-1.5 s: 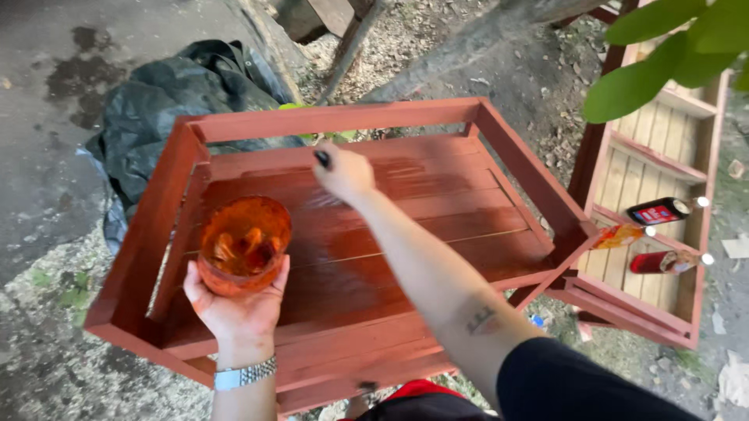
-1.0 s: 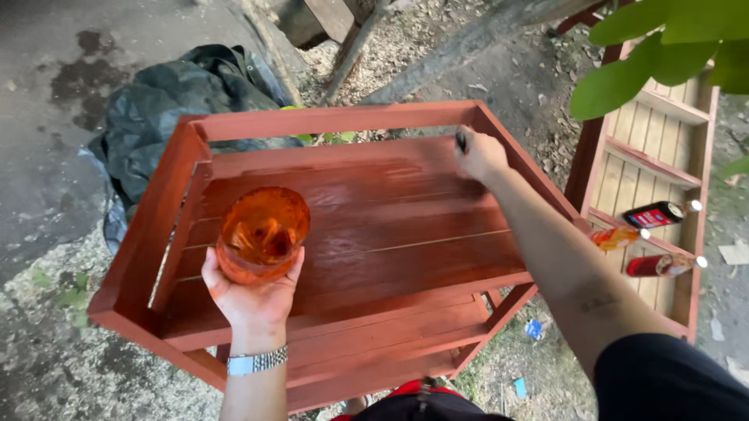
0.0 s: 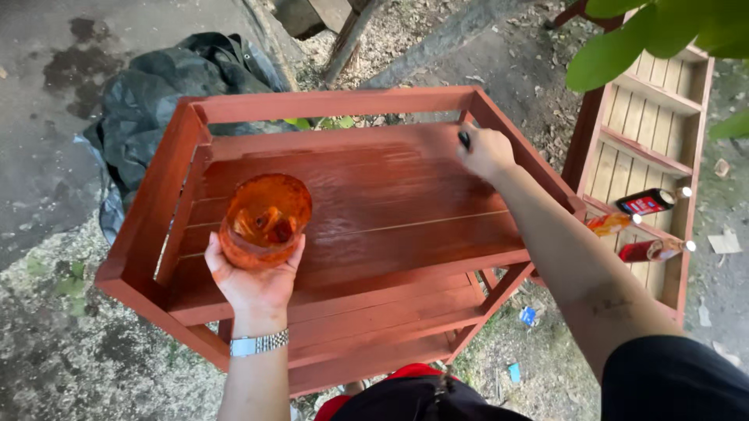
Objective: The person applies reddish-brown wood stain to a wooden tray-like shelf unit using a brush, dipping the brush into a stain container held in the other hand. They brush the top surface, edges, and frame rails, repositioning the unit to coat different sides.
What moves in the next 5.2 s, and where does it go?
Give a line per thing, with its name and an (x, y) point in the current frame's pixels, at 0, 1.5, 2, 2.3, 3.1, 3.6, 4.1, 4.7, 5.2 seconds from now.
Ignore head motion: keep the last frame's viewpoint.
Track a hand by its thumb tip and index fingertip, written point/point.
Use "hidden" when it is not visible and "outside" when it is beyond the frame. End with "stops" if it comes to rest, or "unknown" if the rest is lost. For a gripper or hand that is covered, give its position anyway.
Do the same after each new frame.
orange plastic stain container: (266, 221) (218, 209) (207, 227) (240, 209) (261, 203) (273, 204) (281, 199) stops
paintbrush with yellow and black handle: (470, 152) (466, 164) (352, 177) (415, 167) (419, 168) (369, 178) (463, 164) (415, 187) (442, 187)
left hand: (212, 238)/(240, 210) (156, 230)/(190, 197) (148, 248)/(184, 213) (186, 226)/(220, 196) (209, 216)/(238, 190) (222, 217)/(250, 194) (230, 207)/(257, 185) (233, 202)/(264, 177) (233, 206)/(264, 183)
right hand: (461, 151)/(465, 144) (451, 141)/(465, 158) (319, 153)/(335, 171) (413, 124)/(414, 146) (415, 129)/(409, 141) (344, 154)/(356, 174) (452, 132)/(458, 152) (378, 175)/(381, 177) (406, 173)/(413, 178)

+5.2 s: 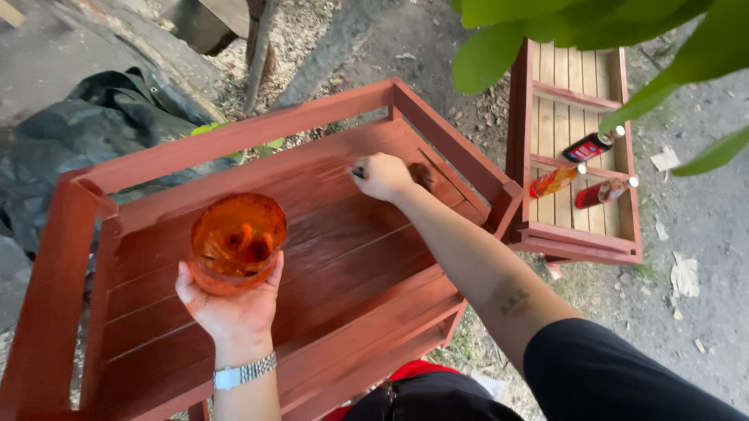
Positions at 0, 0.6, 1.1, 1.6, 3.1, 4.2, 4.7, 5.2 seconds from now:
orange plastic stain container: (236, 243) (239, 242) (238, 242) (233, 244) (232, 247) (208, 257) (180, 294) (203, 281)
paintbrush with yellow and black handle: (392, 175) (388, 175) (384, 169) (403, 157) (340, 162) (273, 176) (371, 136) (294, 191)
left hand: (181, 268)/(210, 230) (181, 262)/(210, 227) (185, 262)/(209, 229) (179, 268)/(206, 235) (176, 271)/(203, 237) (147, 288)/(175, 246) (116, 333)/(148, 285) (144, 315)/(179, 269)
right hand: (354, 172)/(362, 175) (352, 174)/(357, 175) (345, 173)/(348, 173) (367, 163)/(371, 165) (308, 135)/(325, 152) (253, 131)/(260, 144) (340, 124)/(346, 128) (291, 145)/(301, 165)

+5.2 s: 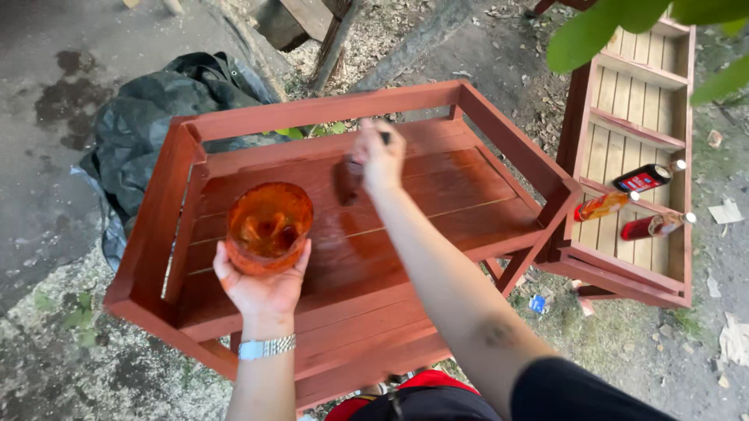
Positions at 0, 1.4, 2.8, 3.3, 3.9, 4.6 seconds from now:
orange plastic stain container: (269, 228) (455, 267) (445, 401) outside outside outside
paintbrush with yellow and black handle: (360, 164) (496, 333) outside outside outside outside
red-brown wooden tray shelf unit: (349, 210) (340, 213) (380, 340) (384, 357) (395, 361) (395, 361)
left hand: (219, 244)/(249, 215) (304, 315)/(327, 287) outside outside outside outside
right hand: (366, 120)/(372, 140) (450, 301)/(475, 234) outside/(458, 372) outside/(457, 389) outside outside

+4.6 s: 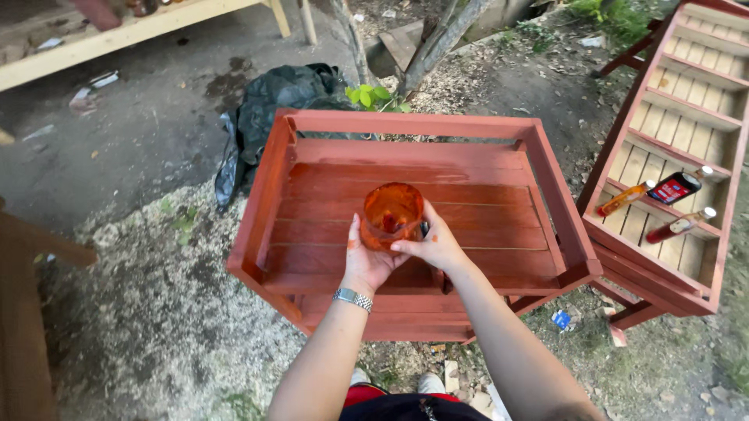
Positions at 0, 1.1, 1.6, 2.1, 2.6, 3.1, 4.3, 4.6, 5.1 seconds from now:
orange plastic stain container: (392, 216) (350, 201) (365, 205) (355, 206) (324, 193) (325, 190) (313, 175) (314, 183) (320, 186)
paintbrush with yellow and black handle: (438, 257) (440, 198) (409, 211) (377, 200) (361, 180) (370, 179) (354, 165) (350, 187) (353, 187)
left hand: (354, 217)/(389, 211) (316, 194)/(342, 186) (334, 192)/(346, 177) (328, 193)/(340, 181) (293, 183)/(310, 173) (293, 181)/(311, 170) (280, 178)/(295, 165) (275, 175)/(286, 164) (282, 179)/(293, 168)
right hand: (393, 248)/(404, 196) (489, 170)/(463, 175) (429, 224)/(421, 221) (380, 215)/(375, 207) (398, 148)/(376, 168) (417, 156)/(394, 170) (401, 155)/(380, 161) (375, 187)/(361, 181) (359, 187)/(360, 190)

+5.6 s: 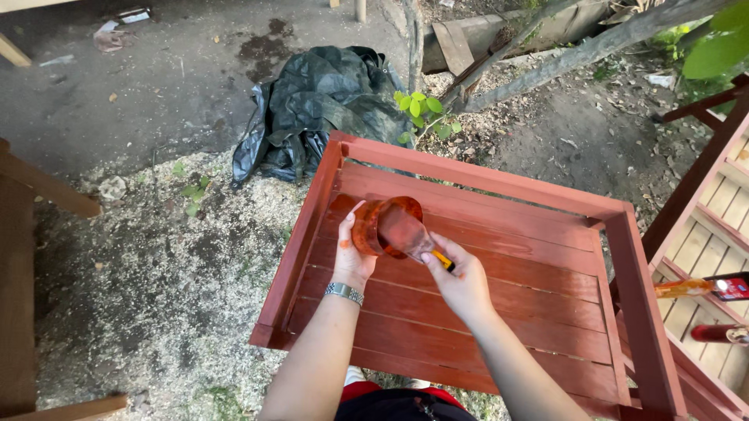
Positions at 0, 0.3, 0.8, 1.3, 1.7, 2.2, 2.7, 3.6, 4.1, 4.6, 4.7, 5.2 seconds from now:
orange plastic stain container: (386, 228) (377, 225) (384, 231) (377, 225) (382, 225) (358, 224) (354, 240) (354, 237) stops
paintbrush with yellow and black handle: (419, 242) (430, 240) (420, 241) (423, 240) (413, 229) (422, 210) (367, 182) (366, 186) (364, 180) (365, 181) (378, 182) (378, 179)
left hand: (348, 213)/(365, 200) (339, 216)/(357, 201) (348, 216)/(369, 207) (340, 212)/(356, 201) (346, 213)/(366, 207) (323, 225)/(343, 212) (316, 242)/(341, 230) (315, 240)/(343, 226) (311, 237)/(338, 222) stops
right hand: (424, 257)/(427, 237) (444, 255)/(437, 248) (434, 243)/(426, 253) (432, 258)/(432, 230) (435, 253)/(424, 226) (435, 226)/(420, 229) (363, 189)/(363, 189) (377, 196)/(363, 200) (361, 188)/(355, 194) (359, 182)/(353, 188) (375, 186)/(374, 180) (378, 187)/(375, 195)

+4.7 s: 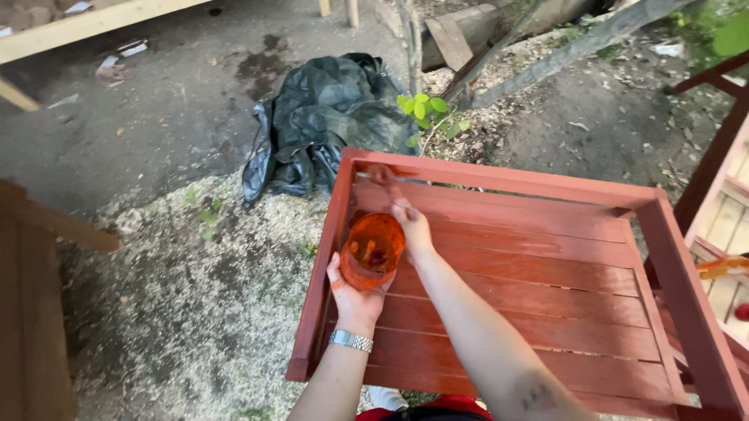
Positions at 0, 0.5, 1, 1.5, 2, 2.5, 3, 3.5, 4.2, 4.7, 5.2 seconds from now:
orange plastic stain container: (372, 250) (371, 247) (381, 242) (376, 242) (370, 245) (385, 237) (374, 235) (428, 229) (446, 231) (472, 231) (469, 230)
paintbrush with yellow and black handle: (393, 192) (393, 188) (489, 203) (486, 201) (390, 197) (510, 201) (433, 196) (579, 215) (619, 225) (642, 232) (651, 228)
left hand: (332, 256)/(356, 239) (332, 253)/(356, 234) (344, 249)/(363, 232) (340, 249)/(361, 230) (334, 252)/(358, 231) (349, 242)/(370, 223) (339, 241)/(358, 222) (396, 231)/(412, 216) (416, 232)/(429, 219) (444, 229)/(455, 217) (444, 229)/(451, 217)
right hand: (391, 196)/(389, 189) (393, 196)/(391, 204) (481, 209)/(473, 213) (485, 200)/(485, 197) (395, 205)/(388, 194) (508, 209)/(506, 206) (434, 201)/(430, 204) (573, 219)/(561, 235) (614, 244)/(619, 244) (623, 247)/(652, 234) (637, 234)/(640, 219)

